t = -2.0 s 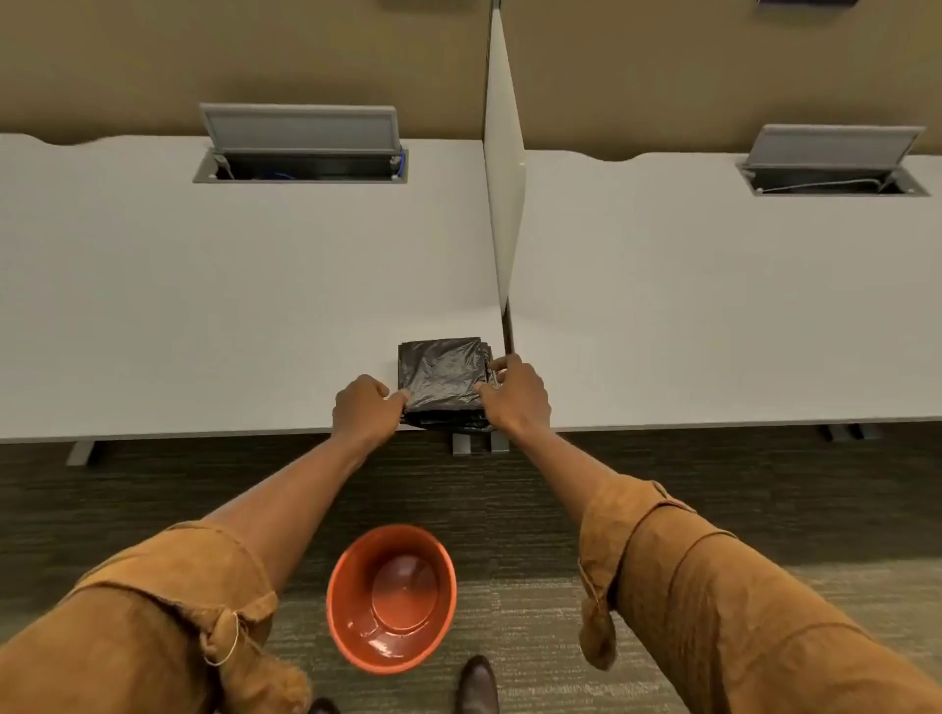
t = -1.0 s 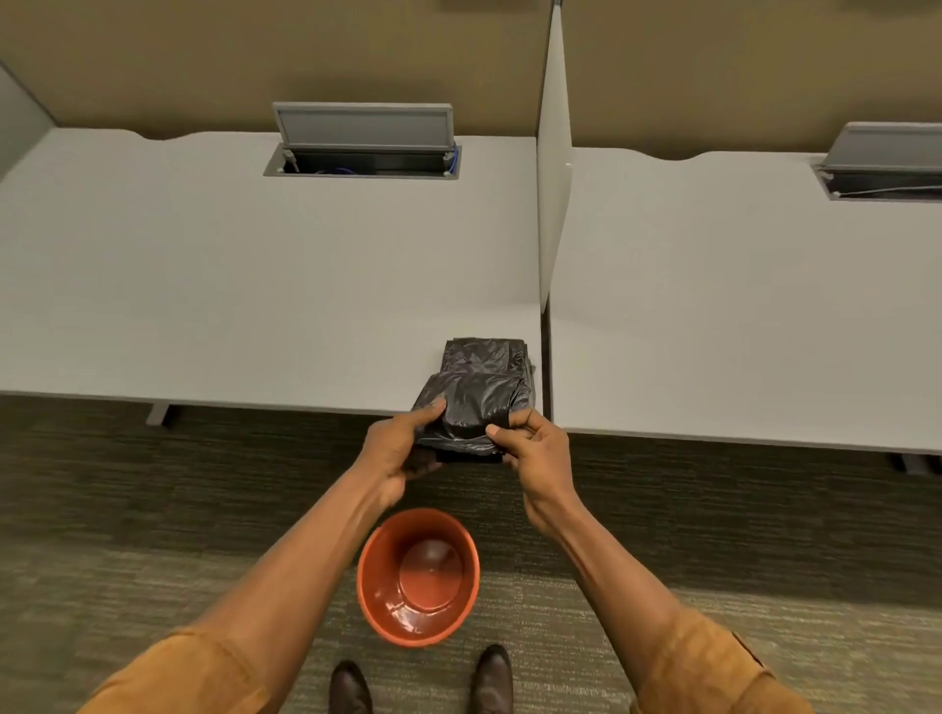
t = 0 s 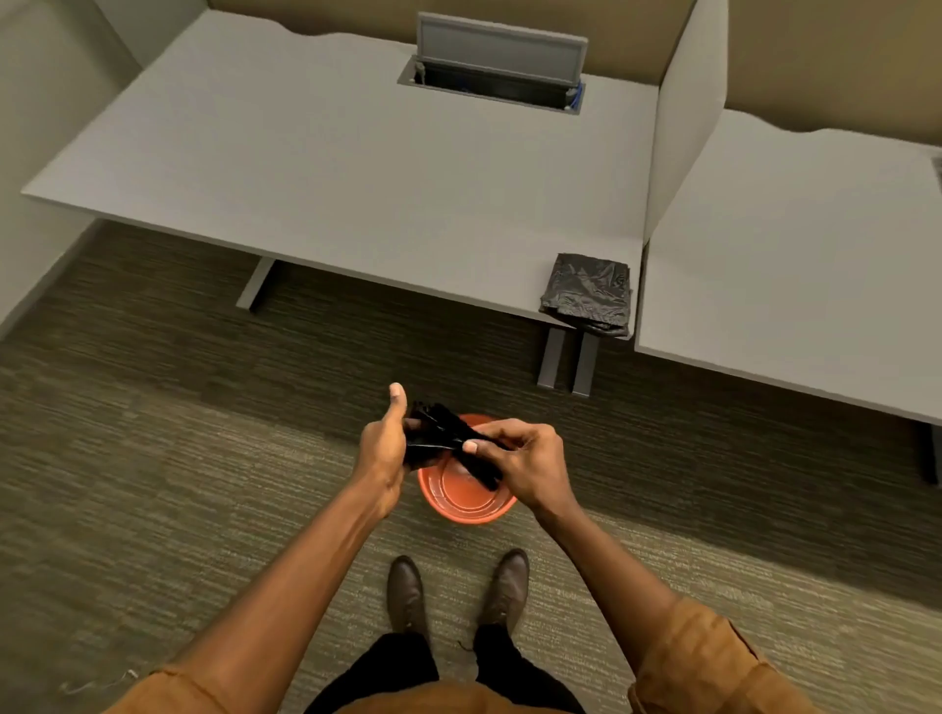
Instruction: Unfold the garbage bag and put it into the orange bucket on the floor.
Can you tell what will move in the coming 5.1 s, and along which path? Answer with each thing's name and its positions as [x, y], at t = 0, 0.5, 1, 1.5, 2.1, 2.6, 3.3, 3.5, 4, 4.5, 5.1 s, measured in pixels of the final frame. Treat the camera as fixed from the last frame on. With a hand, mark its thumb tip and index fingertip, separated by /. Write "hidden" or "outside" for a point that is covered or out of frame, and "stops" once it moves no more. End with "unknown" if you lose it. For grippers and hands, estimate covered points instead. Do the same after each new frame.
black garbage bag: [447, 442] [428, 448] [407, 473] [398, 471] [380, 483] [399, 452] [406, 484] [414, 496] [428, 509] [434, 523] [431, 487]
left hand: [402, 389]/[433, 421] [379, 470]/[381, 445] [357, 478]/[368, 451] [378, 449]/[369, 464] [361, 453]/[373, 453] [364, 443]/[377, 427] [392, 459]/[403, 457] [380, 459]/[388, 460] [374, 449]/[377, 452] [343, 480]/[344, 470] [314, 451]/[331, 438]
right hand: [468, 445]/[473, 436] [491, 406]/[487, 416] [455, 443]/[465, 459] [423, 444]/[423, 447] [380, 487]/[414, 490] [426, 463]/[462, 443] [427, 484]/[421, 474] [425, 483]/[434, 484] [492, 471]/[482, 471] [567, 442]/[544, 473] [564, 455]/[550, 478]

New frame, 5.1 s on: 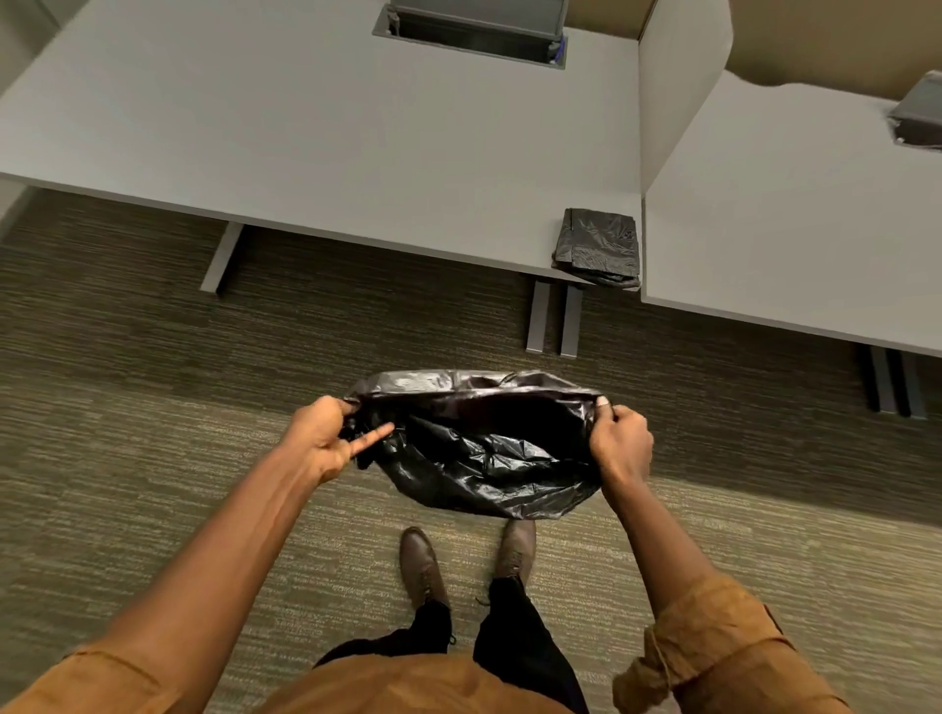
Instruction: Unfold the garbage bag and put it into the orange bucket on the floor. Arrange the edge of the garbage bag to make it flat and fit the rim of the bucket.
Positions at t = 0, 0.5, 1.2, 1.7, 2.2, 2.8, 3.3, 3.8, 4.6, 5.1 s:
black garbage bag: [480, 443] [460, 445] [497, 439] [479, 445] [471, 442] [471, 461] [478, 450] [479, 449] [480, 440] [480, 439]
left hand: [356, 418]/[371, 405] [342, 400]/[360, 420] [400, 415]/[413, 421] [401, 440]/[420, 443] [408, 447]/[421, 439] [404, 464]/[419, 467] [411, 447]/[424, 445] [411, 430]/[412, 429] [420, 408]/[421, 406] [423, 407]/[422, 405]
right hand: [606, 399]/[593, 423] [543, 461]/[552, 459] [563, 411]/[565, 421] [548, 433]/[543, 435] [542, 426]/[539, 438] [540, 457]/[533, 467] [538, 435]/[539, 437] [533, 419]/[533, 415] [530, 401]/[526, 398] [523, 404]/[521, 398]

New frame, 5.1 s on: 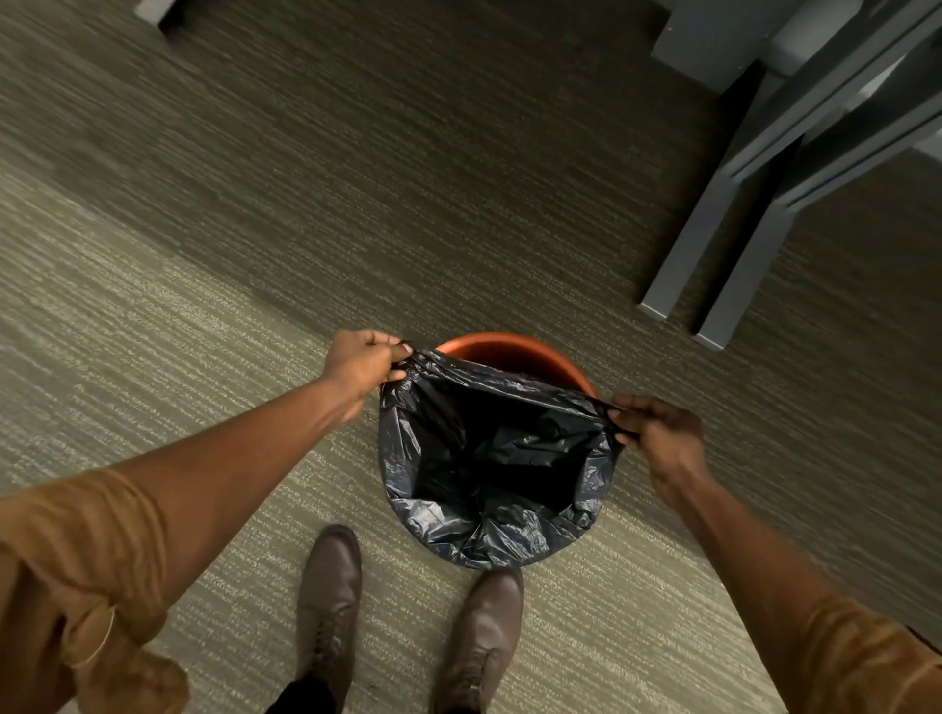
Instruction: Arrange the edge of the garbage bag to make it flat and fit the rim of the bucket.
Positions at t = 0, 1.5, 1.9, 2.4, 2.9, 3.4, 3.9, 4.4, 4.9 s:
black garbage bag: [497, 462] [494, 449] [494, 447] [495, 447] [496, 448] [496, 446] [500, 442] [495, 449] [492, 453]
left hand: [407, 353]/[406, 349] [456, 391]/[441, 365] [431, 495]/[407, 443] [451, 465]/[439, 433] [397, 469]/[375, 426] [414, 465]/[367, 465] [442, 537]/[441, 527] [432, 491]/[367, 484] [444, 377]/[454, 327]
right hand: [614, 422]/[614, 407] [580, 397]/[591, 377] [495, 487]/[502, 434] [521, 444]/[538, 437] [534, 497]/[591, 502] [553, 512]/[587, 526] [510, 544]/[543, 525] [563, 468]/[636, 455] [495, 385]/[499, 332]

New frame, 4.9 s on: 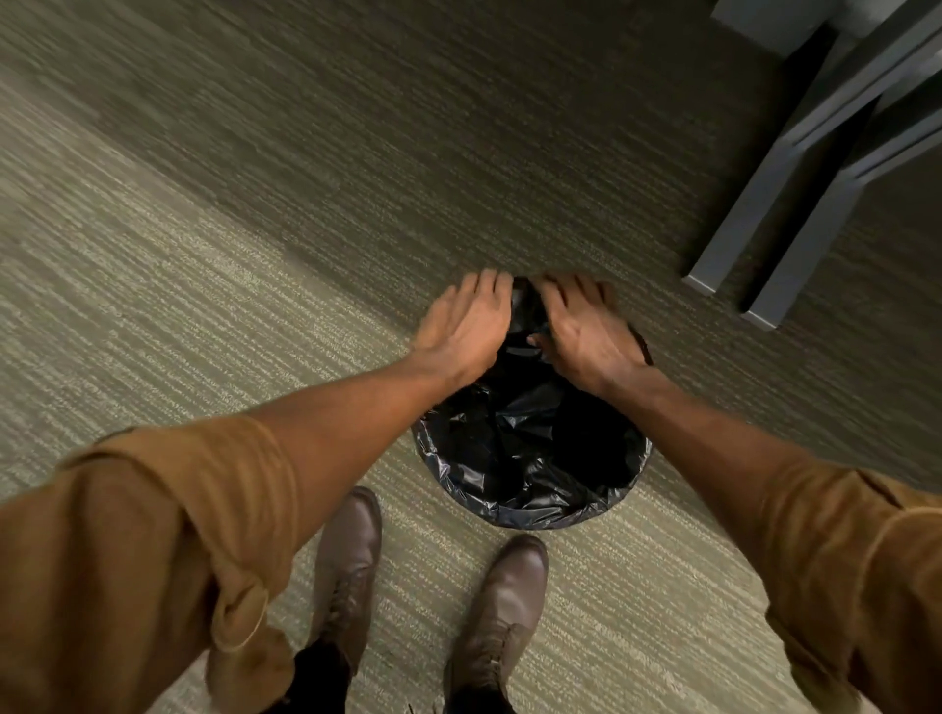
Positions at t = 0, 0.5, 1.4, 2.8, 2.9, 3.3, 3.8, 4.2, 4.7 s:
left hand: [483, 325]/[496, 272] [470, 308]/[475, 290] [470, 414]/[434, 359] [404, 362]/[409, 414] [442, 405]/[429, 436] [474, 415]/[480, 420] [482, 486]/[473, 478] [468, 498]/[469, 480] [452, 423]/[408, 410]
right hand: [536, 338]/[544, 281] [592, 323]/[585, 295] [630, 443]/[666, 410] [595, 459]/[640, 475] [580, 464]/[625, 479] [576, 460]/[609, 473] [537, 496]/[571, 496] [549, 515]/[585, 487] [596, 467]/[619, 466]

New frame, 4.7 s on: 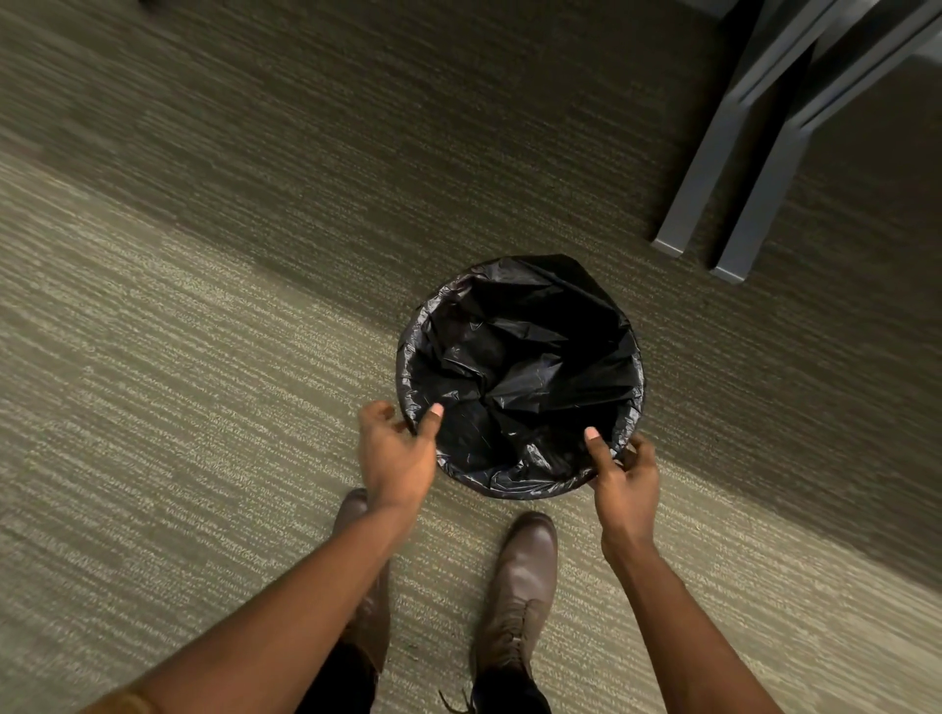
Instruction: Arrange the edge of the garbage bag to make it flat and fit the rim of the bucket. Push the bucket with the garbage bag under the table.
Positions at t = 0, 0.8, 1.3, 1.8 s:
black garbage bag: [520, 377] [541, 346] [618, 210] [641, 171]
orange plastic bucket: [520, 378] [540, 350] [614, 216] [636, 178]
left hand: [443, 407]/[399, 401] [438, 355]/[428, 353] [521, 186]/[498, 191] [555, 147]/[534, 150]
right hand: [589, 431]/[611, 427] [621, 407]/[633, 404] [681, 283]/[688, 286] [685, 241]/[695, 247]

